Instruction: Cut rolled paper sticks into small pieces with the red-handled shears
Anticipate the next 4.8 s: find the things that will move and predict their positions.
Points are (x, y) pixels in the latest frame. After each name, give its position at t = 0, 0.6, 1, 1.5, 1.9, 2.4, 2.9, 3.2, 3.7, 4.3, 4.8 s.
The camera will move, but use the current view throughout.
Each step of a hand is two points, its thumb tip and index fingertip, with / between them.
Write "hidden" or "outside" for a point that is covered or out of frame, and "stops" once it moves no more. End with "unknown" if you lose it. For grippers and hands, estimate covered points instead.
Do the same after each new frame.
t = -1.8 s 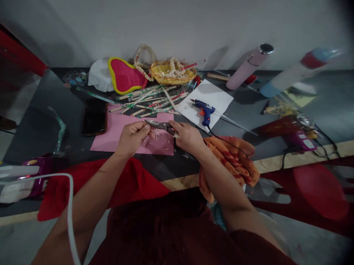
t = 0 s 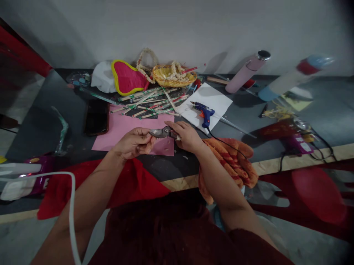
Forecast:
red-handled shears: (170, 132) (169, 129) (168, 130) (183, 120) (179, 123) stops
short rolled paper stick: (152, 135) (152, 132) (150, 133) (155, 126) (161, 134) (163, 136) (154, 127) (154, 127) (155, 129) (159, 130) (163, 132)
left hand: (154, 136)/(153, 142) (155, 131)/(155, 137) (153, 134)/(152, 139) (157, 129)/(158, 129) (163, 136)/(163, 135) (160, 138)/(161, 138) (154, 127)/(153, 127) (154, 128)/(153, 127) (157, 130)/(156, 129) (161, 130)/(161, 130) (165, 134)/(165, 134)
right hand: (175, 137)/(166, 122) (177, 136)/(168, 121) (176, 136)/(166, 123) (175, 130)/(183, 115) (173, 127)/(172, 131) (166, 132)/(166, 143) (168, 133)/(167, 136) (169, 135)/(162, 133) (168, 134)/(165, 132) stops

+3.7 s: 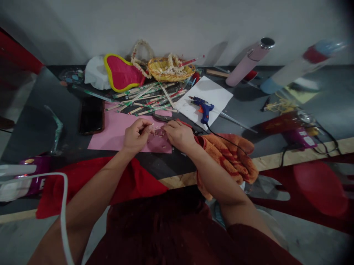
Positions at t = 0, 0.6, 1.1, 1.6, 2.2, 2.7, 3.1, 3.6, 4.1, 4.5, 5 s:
short rolled paper stick: (150, 126) (156, 127) (159, 130) (159, 130) (160, 131) (160, 131) (161, 132) (161, 131) (161, 133) (160, 131) (160, 130)
left hand: (153, 127)/(152, 126) (157, 127)/(157, 127) (161, 131)/(161, 132) (161, 131)/(161, 133) (160, 131)/(160, 133) (161, 133)/(161, 132) (161, 134)/(161, 134) (162, 134)/(161, 134) (161, 135)/(162, 134) (160, 133)/(160, 133) (160, 131)/(160, 134)

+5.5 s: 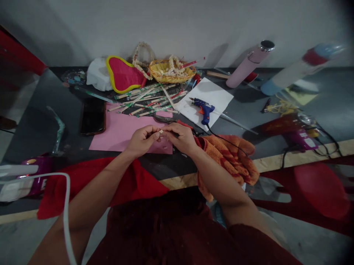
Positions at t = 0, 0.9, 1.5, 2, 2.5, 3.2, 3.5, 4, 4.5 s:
short rolled paper stick: (160, 132) (161, 132) (161, 132) (161, 132) (161, 132) (161, 132) (161, 132) (158, 129) (153, 125)
left hand: (161, 134)/(162, 135) (160, 134)/(159, 134) (160, 135)/(159, 134) (160, 135)/(159, 134) (161, 134)/(159, 134) (160, 135)/(159, 134) (159, 134)/(159, 134) (158, 131)/(156, 131) (154, 128)/(153, 127)
right hand: (163, 133)/(160, 132) (163, 133)/(161, 133) (163, 133)/(161, 134) (163, 133)/(161, 133) (163, 133)/(161, 133) (163, 133)/(160, 133) (163, 133)/(160, 133) (165, 134)/(160, 134) (174, 129)/(177, 126)

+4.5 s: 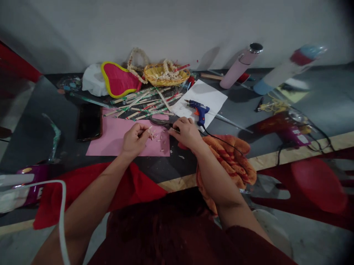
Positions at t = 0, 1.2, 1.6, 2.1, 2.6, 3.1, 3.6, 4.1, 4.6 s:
red-handled shears: (172, 126) (195, 106) (164, 122) (162, 125) (163, 128) stops
short rolled paper stick: (150, 128) (144, 124) (142, 124) (139, 125) (141, 126) (141, 126) (144, 131) (140, 126) (145, 130)
left hand: (151, 131)/(150, 131) (145, 124)/(145, 126) (144, 125)/(142, 127) (147, 127)/(141, 130) (149, 129)/(144, 132) (147, 127)/(144, 132) (150, 134)/(149, 136) (148, 128)/(147, 133) (149, 131)/(150, 135)
right hand: (171, 131)/(174, 128) (181, 126)/(182, 123) (172, 132)/(164, 124) (170, 134)/(163, 127) (168, 137)/(164, 117) (169, 132)/(164, 121) (172, 135)/(163, 120) stops

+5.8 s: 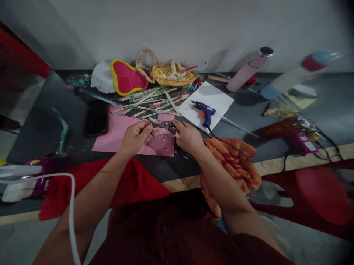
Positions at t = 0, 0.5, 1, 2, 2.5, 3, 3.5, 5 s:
red-handled shears: (170, 127) (170, 127) (170, 128) (182, 118) stops
short rolled paper stick: (151, 124) (152, 127) (151, 132) (162, 133) (163, 137) (157, 131) (156, 128) (157, 128)
left hand: (154, 126)/(156, 130) (155, 129)/(157, 132) (155, 133)/(156, 136) (163, 135)/(162, 135) (161, 138)/(162, 137) (157, 132)/(158, 132) (156, 131)/(156, 128) (156, 130)/(158, 127)
right hand: (177, 132)/(171, 122) (178, 131)/(171, 121) (177, 134)/(170, 119) (179, 125)/(180, 120) (166, 134)/(166, 145) (178, 126)/(173, 136) (168, 137)/(164, 134) (179, 128)/(173, 126)

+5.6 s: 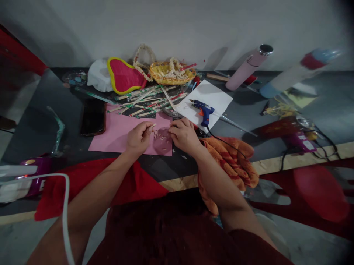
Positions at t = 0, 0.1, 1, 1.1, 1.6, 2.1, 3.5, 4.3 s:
red-handled shears: (180, 117) (180, 117) (192, 106) (194, 105) (170, 118) (180, 118) (176, 121) (176, 121)
short rolled paper stick: (154, 126) (153, 124) (152, 124) (151, 124) (145, 119) (151, 124) (159, 129) (161, 131)
left hand: (152, 129)/(155, 125) (151, 128)/(154, 124) (151, 127)/(153, 124) (150, 127)/(153, 124) (145, 121)/(147, 120) (152, 126)/(153, 124) (159, 132)/(160, 130) (159, 132)/(160, 131)
right hand: (172, 131)/(168, 130) (177, 127)/(175, 126) unknown

